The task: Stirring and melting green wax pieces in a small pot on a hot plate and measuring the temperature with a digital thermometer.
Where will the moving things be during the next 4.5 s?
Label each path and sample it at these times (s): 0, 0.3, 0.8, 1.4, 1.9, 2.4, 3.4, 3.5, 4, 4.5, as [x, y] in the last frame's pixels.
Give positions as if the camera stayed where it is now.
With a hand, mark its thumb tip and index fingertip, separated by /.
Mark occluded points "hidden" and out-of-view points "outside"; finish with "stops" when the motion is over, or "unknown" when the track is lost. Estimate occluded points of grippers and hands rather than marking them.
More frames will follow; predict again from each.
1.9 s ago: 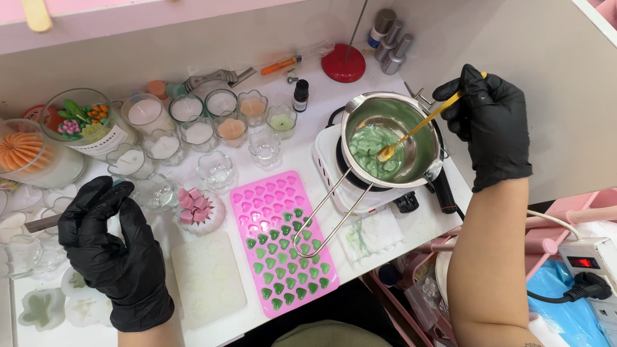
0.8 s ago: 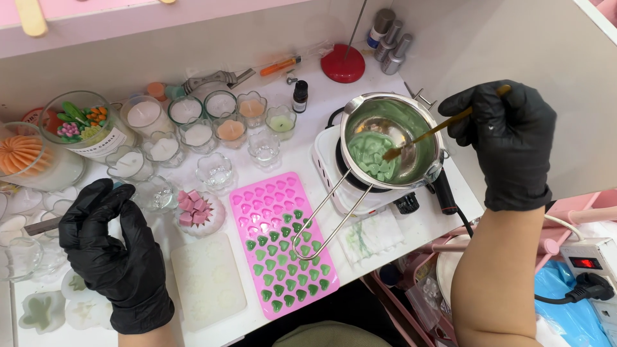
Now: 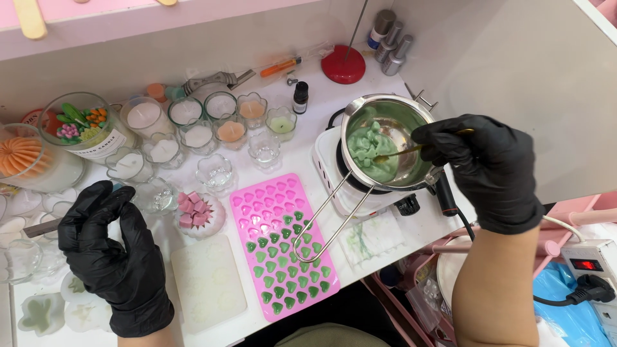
long gold stirring spoon: [422, 147] [431, 156] [405, 184] [430, 170] [424, 155] [434, 126] [448, 139] [444, 145] [439, 147] [455, 152]
right hand: [436, 136]/[437, 131] [450, 159]/[450, 146] [417, 193]/[412, 179] [435, 167]/[446, 167] [440, 153]/[438, 151] [463, 99]/[453, 105] [477, 129]/[474, 128] [471, 135]/[469, 131] [463, 139]/[460, 135] [476, 129]/[469, 137]

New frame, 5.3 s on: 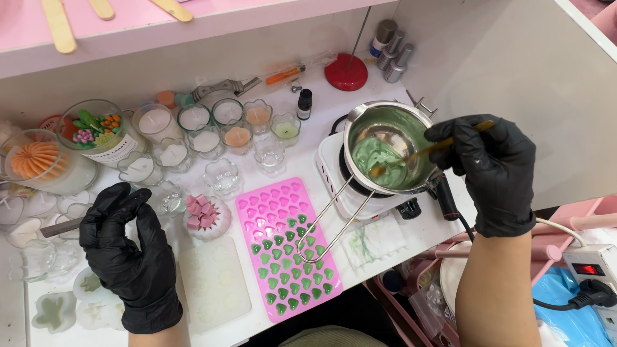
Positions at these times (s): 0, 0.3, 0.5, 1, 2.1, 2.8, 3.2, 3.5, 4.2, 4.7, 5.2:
long gold stirring spoon: [432, 148] [427, 134] [415, 139] [409, 135] [421, 130] [425, 142] [461, 126] [449, 139] [449, 140] [446, 138] [434, 125]
right hand: [462, 124]/[452, 130] [450, 120]/[437, 122] [434, 129]/[425, 127] [435, 118]/[425, 117] [452, 115]/[439, 116] [461, 119]/[447, 124] [501, 98]/[487, 114] [480, 110]/[472, 123] [484, 111]/[473, 121] [488, 108]/[470, 120] [467, 91]/[447, 109]

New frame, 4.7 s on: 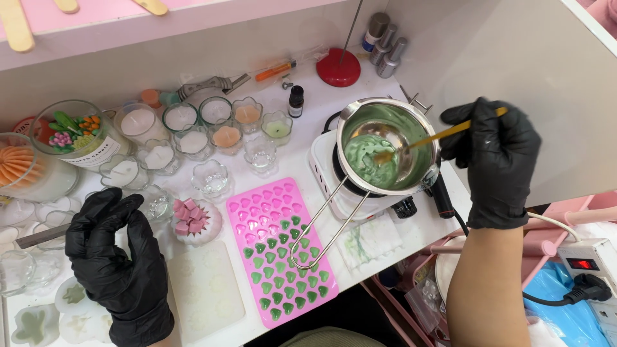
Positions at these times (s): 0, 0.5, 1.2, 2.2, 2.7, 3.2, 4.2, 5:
long gold stirring spoon: [441, 135] [428, 121] [444, 119] [432, 141] [424, 146] [415, 150] [437, 126] [421, 131]
right hand: [484, 104]/[465, 116] [462, 85]/[441, 104] [487, 83]/[467, 101] [454, 125]/[447, 133] [441, 132]/[436, 134] [435, 139]/[430, 138] [470, 96]/[454, 110] [464, 98]/[439, 113]

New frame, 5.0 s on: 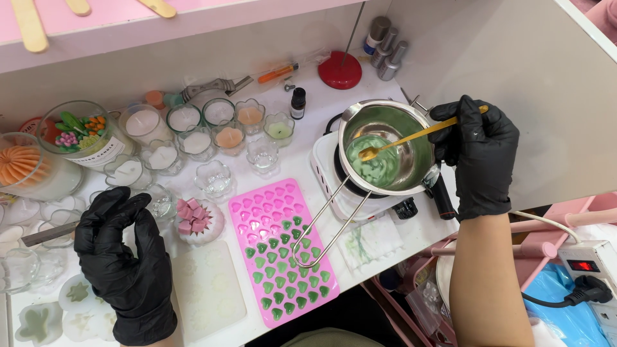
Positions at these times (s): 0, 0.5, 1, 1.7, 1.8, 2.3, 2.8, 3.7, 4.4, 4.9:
long gold stirring spoon: [424, 132] [447, 124] [439, 131] [416, 119] [421, 131] [436, 130] [438, 118] [438, 112] [413, 136] [437, 120]
right hand: [467, 100]/[443, 114] [479, 93]/[472, 102] [461, 93]/[452, 106] [444, 84]/[429, 103] [447, 89]/[434, 106] [460, 83]/[447, 104] [468, 74]/[452, 92] [484, 72]/[466, 88] [455, 87]/[435, 108] [479, 77]/[459, 98]

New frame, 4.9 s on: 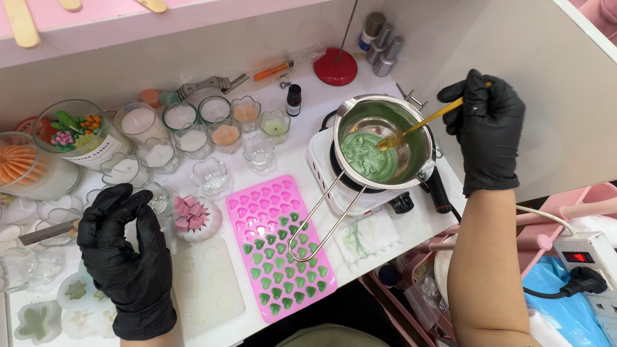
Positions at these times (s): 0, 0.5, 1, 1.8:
long gold stirring spoon: [434, 116] [418, 129] [430, 119] [414, 145]
right hand: [474, 71]/[455, 93] [457, 88]/[440, 102] [469, 94]/[455, 102] [467, 101]/[445, 117]

